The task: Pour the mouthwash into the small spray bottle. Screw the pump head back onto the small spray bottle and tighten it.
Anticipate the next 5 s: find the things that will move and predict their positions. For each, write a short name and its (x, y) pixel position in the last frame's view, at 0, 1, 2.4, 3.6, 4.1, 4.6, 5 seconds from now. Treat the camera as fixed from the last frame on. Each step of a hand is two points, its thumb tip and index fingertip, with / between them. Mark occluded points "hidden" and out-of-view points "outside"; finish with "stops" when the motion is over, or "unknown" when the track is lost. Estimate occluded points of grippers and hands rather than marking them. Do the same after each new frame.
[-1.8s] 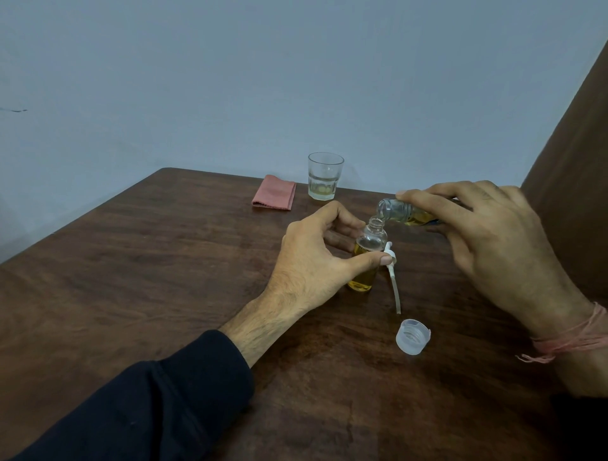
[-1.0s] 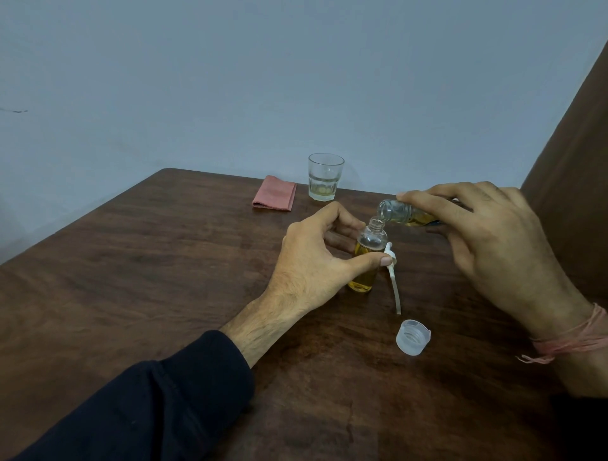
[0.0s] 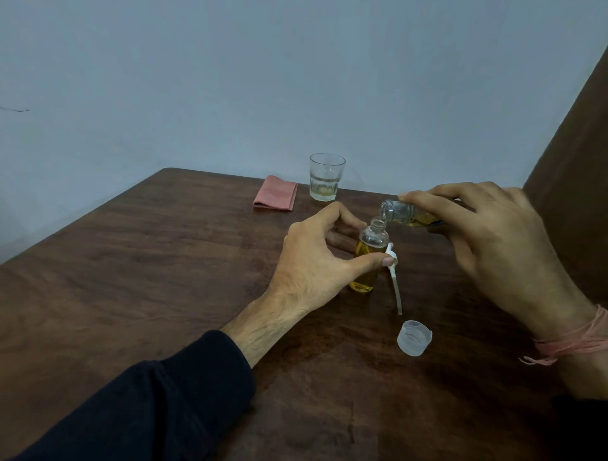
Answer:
Listerine mouthwash bottle: (432, 215) (431, 216) (430, 216) (453, 223) (470, 225) (465, 234) (466, 235)
left hand: (391, 255)/(359, 230) (392, 256)/(360, 231) (392, 255)/(360, 230) (392, 254)/(361, 225) (381, 253)/(364, 219) (376, 255)/(364, 220) (371, 252)/(363, 210)
right hand: (448, 226)/(414, 191) (451, 225)/(414, 191) (449, 225)/(412, 192) (440, 223)/(468, 176) (462, 224)/(480, 181) (461, 237)/(472, 195) (463, 241)/(469, 194)

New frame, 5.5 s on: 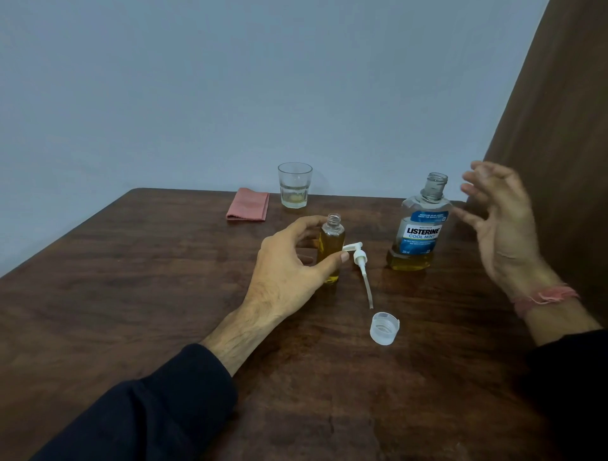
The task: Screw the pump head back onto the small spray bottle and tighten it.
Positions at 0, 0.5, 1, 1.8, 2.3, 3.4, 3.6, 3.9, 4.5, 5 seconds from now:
small clear bottle: (331, 249) (330, 249) (333, 251) (334, 251) (334, 253) (341, 257) (344, 261) (348, 264) stops
white pump head with tube: (360, 259) (360, 259) (357, 257) (367, 267) (385, 197) (394, 188) (374, 203) (365, 208) (354, 224) (353, 224)
left hand: (347, 251)/(326, 213) (344, 251)/(324, 218) (349, 254)/(332, 224) (350, 255)/(333, 224) (345, 259)/(334, 227) (353, 265)/(343, 229) (356, 266)/(345, 230) (359, 269)/(346, 234) stops
right hand: (478, 174)/(478, 168) (394, 212)/(401, 207) (354, 260)/(346, 239) (360, 271)/(352, 243) (380, 216)/(382, 172) (385, 204)/(397, 153) (367, 219)/(389, 167) (363, 227)/(372, 184) (372, 217)/(360, 199) (362, 223)/(362, 197)

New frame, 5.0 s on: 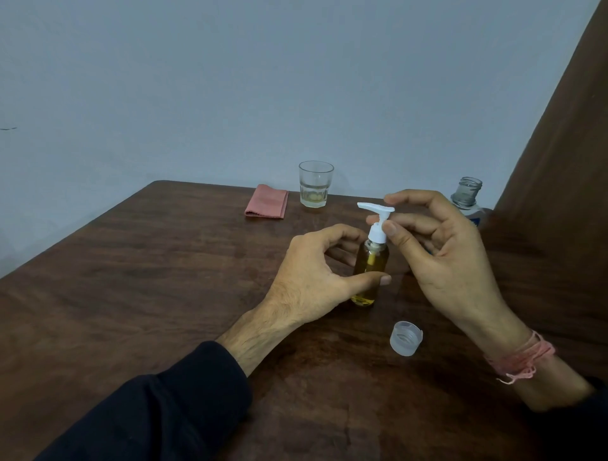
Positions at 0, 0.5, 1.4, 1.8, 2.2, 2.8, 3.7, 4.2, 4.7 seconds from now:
left hand: (386, 275)/(369, 239) (388, 276)/(367, 239) (387, 276)/(367, 240) (387, 275)/(366, 239) (387, 275)/(366, 240) (388, 276)/(366, 242) (385, 276)/(364, 250) (391, 275)/(373, 266) (390, 274)/(367, 246)
right hand: (388, 227)/(390, 200) (379, 238)/(388, 210) (374, 241)/(383, 221) (383, 230)/(371, 220) (381, 235)/(378, 217) (384, 231)/(374, 215) (378, 241)/(371, 222) (375, 237)/(357, 233) (377, 237)/(365, 223)

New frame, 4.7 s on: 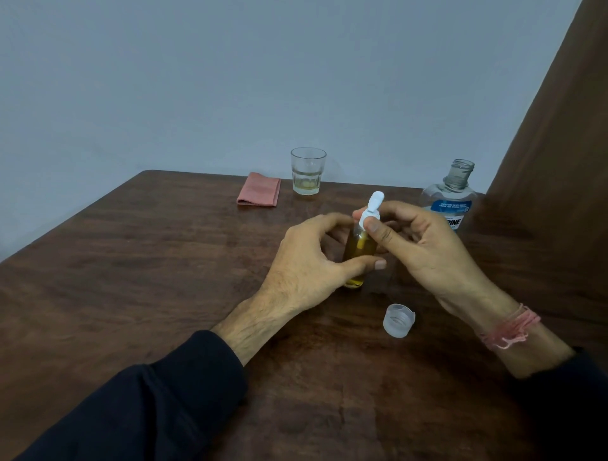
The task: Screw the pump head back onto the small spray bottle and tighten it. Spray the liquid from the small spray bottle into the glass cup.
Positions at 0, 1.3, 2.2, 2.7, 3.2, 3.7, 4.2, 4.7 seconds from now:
small clear bottle: (359, 254) (354, 243) (354, 224) (367, 221) (351, 238) (342, 238) (339, 243) (349, 236)
white pump head with tube: (371, 215) (364, 202) (360, 193) (365, 186) (334, 214) (328, 215) (321, 222) (336, 209)
clear glass cup: (308, 171) (308, 171) (310, 168) (292, 205) (295, 233) stops
left hand: (382, 257)/(360, 230) (334, 240)/(326, 197) (331, 175)/(296, 158) (299, 241)/(295, 189) (300, 268)/(298, 205) (303, 270)/(302, 206) (302, 269)/(301, 203) (309, 263)/(297, 198)
right hand: (369, 221)/(357, 207) (337, 248)/(384, 176) (324, 238)/(378, 163) (349, 225)/(367, 153) (341, 239)/(321, 187) (338, 242)/(314, 192) (337, 249)/(307, 199) (345, 241)/(324, 182)

